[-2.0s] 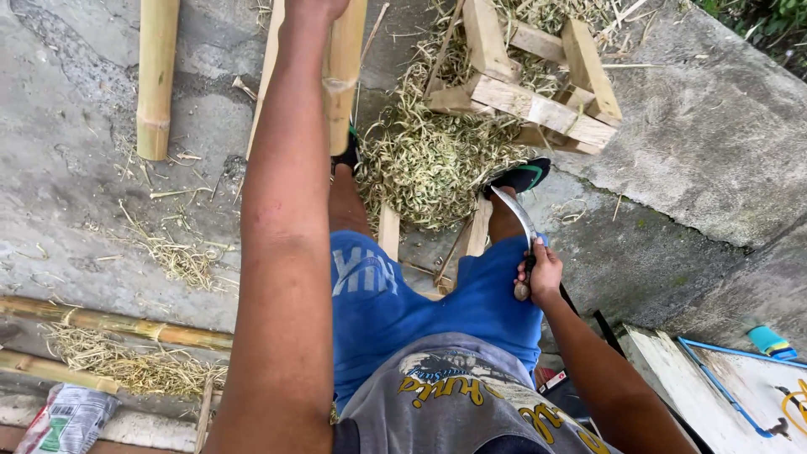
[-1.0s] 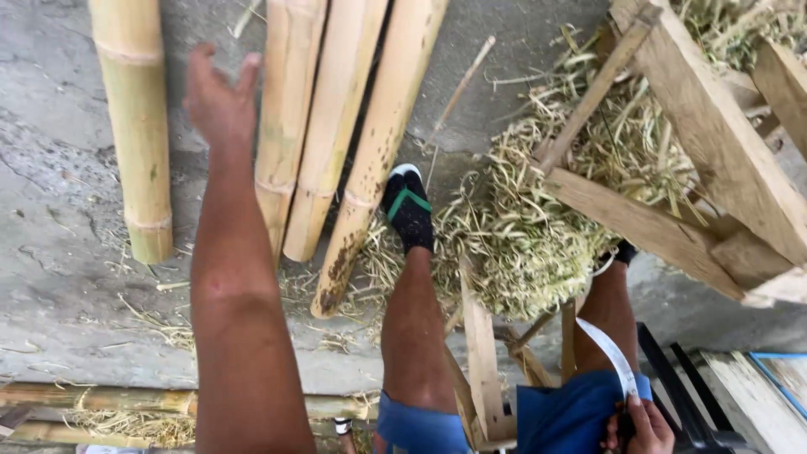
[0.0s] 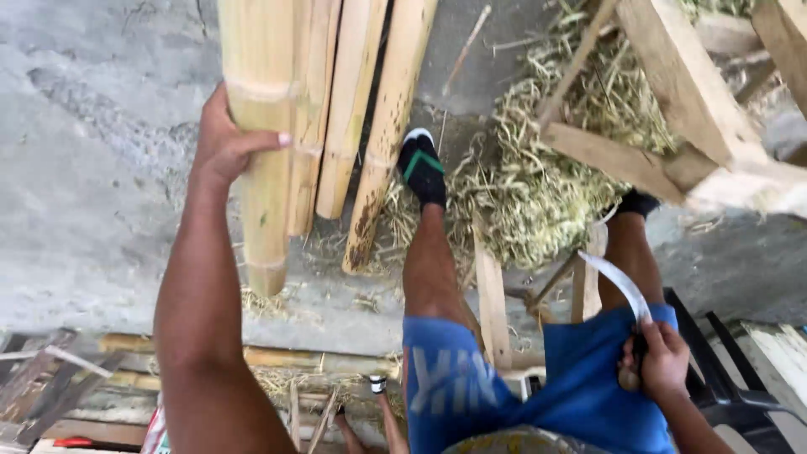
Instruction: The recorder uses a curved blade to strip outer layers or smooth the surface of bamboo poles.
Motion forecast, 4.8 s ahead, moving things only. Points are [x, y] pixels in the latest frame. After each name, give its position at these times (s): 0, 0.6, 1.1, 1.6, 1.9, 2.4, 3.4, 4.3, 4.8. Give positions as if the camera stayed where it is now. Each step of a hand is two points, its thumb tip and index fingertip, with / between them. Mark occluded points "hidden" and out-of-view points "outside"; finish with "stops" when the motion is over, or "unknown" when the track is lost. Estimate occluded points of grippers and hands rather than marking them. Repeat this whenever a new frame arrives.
curved knife with wooden handle: [639, 309] [667, 339] [680, 351] [736, 373] [771, 405] outside outside outside outside
thick bamboo pole with green streak: [260, 95] [460, 185] [602, 217] [641, 229] [635, 234] [708, 283] [705, 281] [720, 313] [720, 313]
left hand: [287, 136]/[259, 86] [505, 192]/[457, 117] [604, 364]/[564, 310] [579, 360]/[563, 324] [568, 366]/[566, 336] [676, 379]/[623, 325] [664, 378]/[633, 318] outside unknown
right hand: [648, 332]/[637, 342] [671, 348]/[660, 357] [682, 363]/[669, 371] [739, 390]/[713, 390] [777, 424]/[742, 415] outside/[770, 426] outside outside outside

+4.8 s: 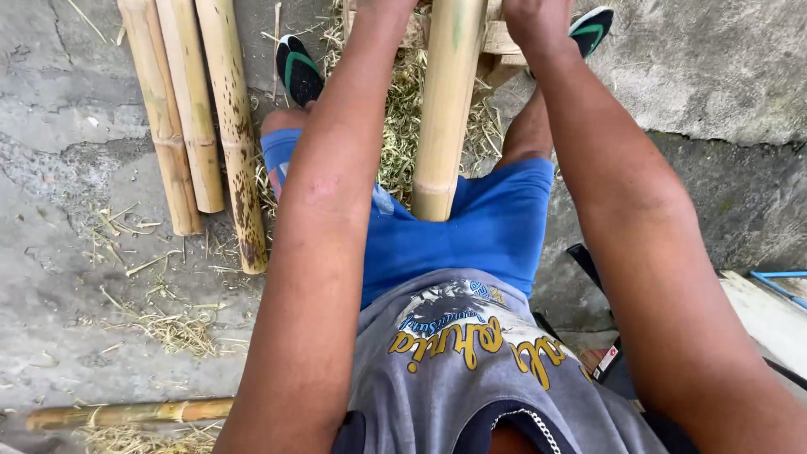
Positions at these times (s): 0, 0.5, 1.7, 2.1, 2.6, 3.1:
curved knife with wooden handle: [497, 30] [481, 58] hidden [477, 80] [467, 141] hidden
right hand: [530, 1]/[523, 11] [497, 64]/[511, 83] [496, 6]/[506, 8] [489, 85]/[494, 102] [479, 138]/[490, 146] [502, 23]/[498, 36]

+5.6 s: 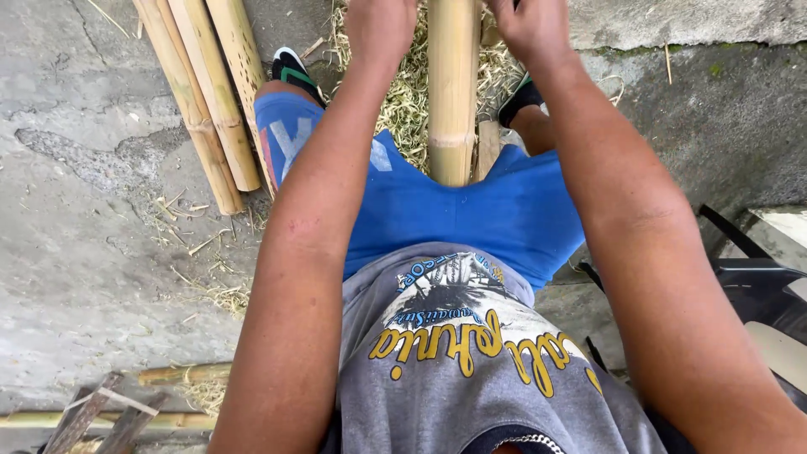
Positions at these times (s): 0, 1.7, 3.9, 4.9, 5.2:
curved knife with wooden handle: hidden outside outside outside [475, 40]

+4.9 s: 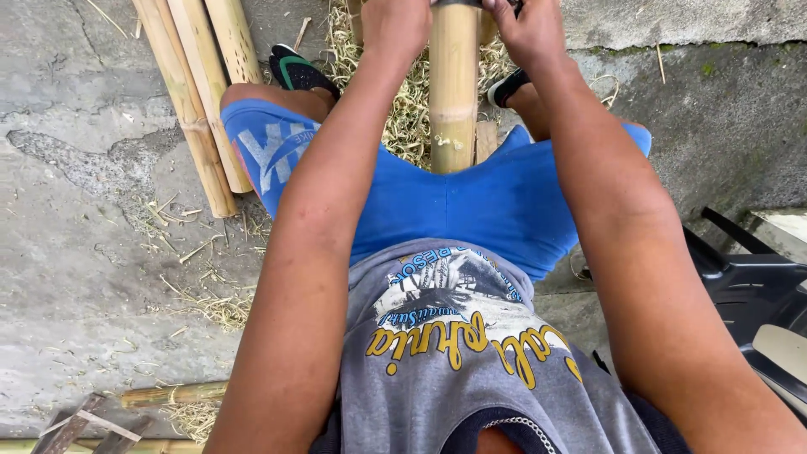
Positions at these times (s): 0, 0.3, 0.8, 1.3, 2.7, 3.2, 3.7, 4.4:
curved knife with wooden handle: [472, 3] [466, 88] [463, 99] [479, 101] [460, 53] hidden hidden [459, 114]
right hand: [492, 9]/outside [475, 85]/[497, 91] [474, 102]/[494, 110] [501, 120]/[504, 137] [471, 50]/[474, 73] outside unknown

